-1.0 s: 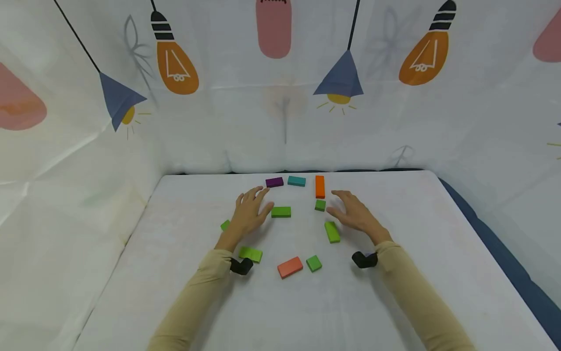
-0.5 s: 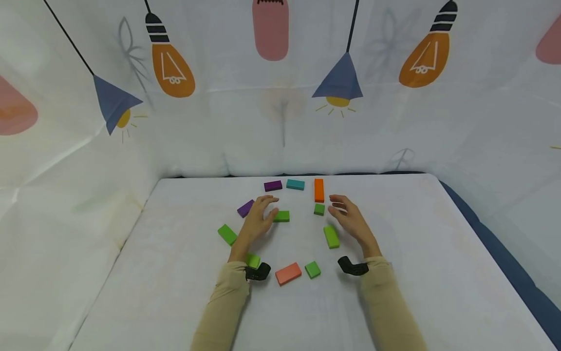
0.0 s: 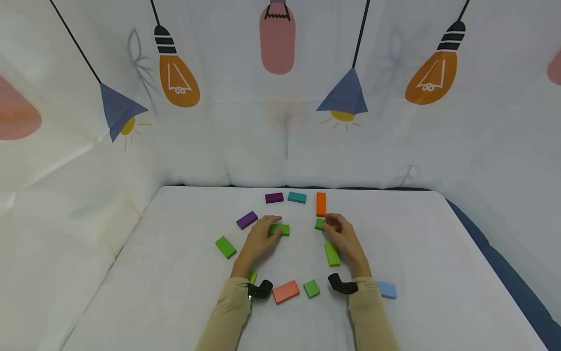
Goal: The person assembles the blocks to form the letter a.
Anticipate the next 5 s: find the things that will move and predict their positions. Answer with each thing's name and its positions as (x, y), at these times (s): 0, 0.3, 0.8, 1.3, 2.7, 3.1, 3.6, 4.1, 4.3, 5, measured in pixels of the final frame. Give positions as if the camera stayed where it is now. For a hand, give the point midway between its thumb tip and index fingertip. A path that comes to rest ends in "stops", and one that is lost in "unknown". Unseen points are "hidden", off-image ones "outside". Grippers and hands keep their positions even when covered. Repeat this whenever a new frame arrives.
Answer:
small green square block: (320, 224) (320, 224) (319, 225) (319, 226) (319, 228) (316, 230) (314, 232) (314, 232) (311, 233) (309, 230)
left hand: (281, 225) (283, 230) (282, 231) (282, 234) (284, 230) (286, 232) (289, 234) stops
right hand: (326, 222) (325, 224) (326, 225) (325, 227) (324, 230) (322, 231) (320, 231) (318, 233) (316, 234) (313, 232)

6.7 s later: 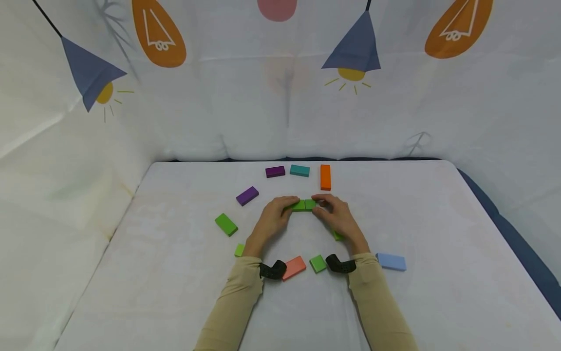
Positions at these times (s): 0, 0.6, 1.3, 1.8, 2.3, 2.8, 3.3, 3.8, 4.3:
left hand: (296, 205) (296, 205) (297, 205) (297, 207) (296, 208) (296, 208) (296, 206) (295, 206) (269, 192)
right hand: (315, 205) (315, 204) (315, 205) (333, 188) (334, 175) (328, 172) stops

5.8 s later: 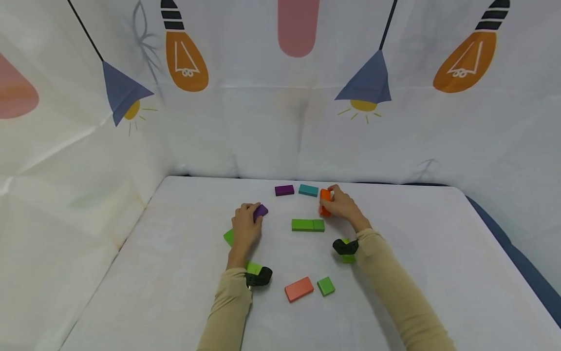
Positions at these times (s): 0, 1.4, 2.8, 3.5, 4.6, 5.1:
orange rectangular block: (325, 202) (320, 206) (318, 206) stops
violet rectangular block: (259, 213) (269, 217) (273, 223) (277, 226) stops
left hand: (260, 210) (271, 216) (276, 221) (282, 225) stops
right hand: (328, 197) (321, 200) (319, 200) (318, 200) (317, 203) (317, 204)

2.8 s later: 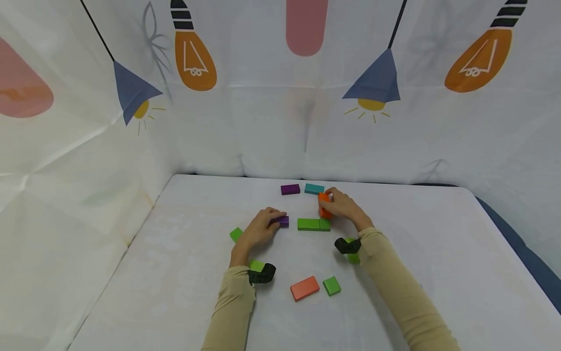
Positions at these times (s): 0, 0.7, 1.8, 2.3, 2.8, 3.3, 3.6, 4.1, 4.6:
right hand: (326, 199) (324, 199) (323, 203) (323, 204) (324, 204) (324, 204) (324, 204) (326, 204) (325, 216)

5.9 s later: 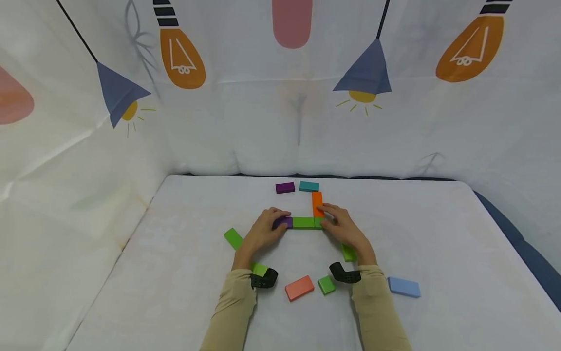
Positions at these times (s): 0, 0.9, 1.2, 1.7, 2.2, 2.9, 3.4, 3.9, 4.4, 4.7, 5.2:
left hand: (289, 222) (296, 195) (302, 185) (311, 187) (314, 187) (317, 189) (316, 188) (315, 184) (313, 186) (311, 188) (309, 192)

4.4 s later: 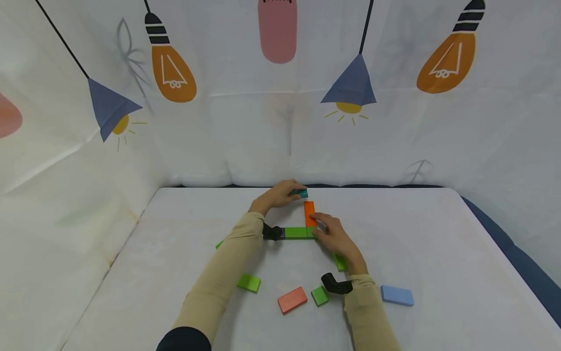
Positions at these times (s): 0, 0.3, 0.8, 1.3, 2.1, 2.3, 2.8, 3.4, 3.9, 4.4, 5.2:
teal rectangular block: (299, 194) (298, 196) (295, 202) stops
left hand: (305, 194) (303, 197) (301, 200) (300, 203) (300, 204) (301, 205) (301, 206) (302, 206) (298, 195) (280, 196) (274, 203)

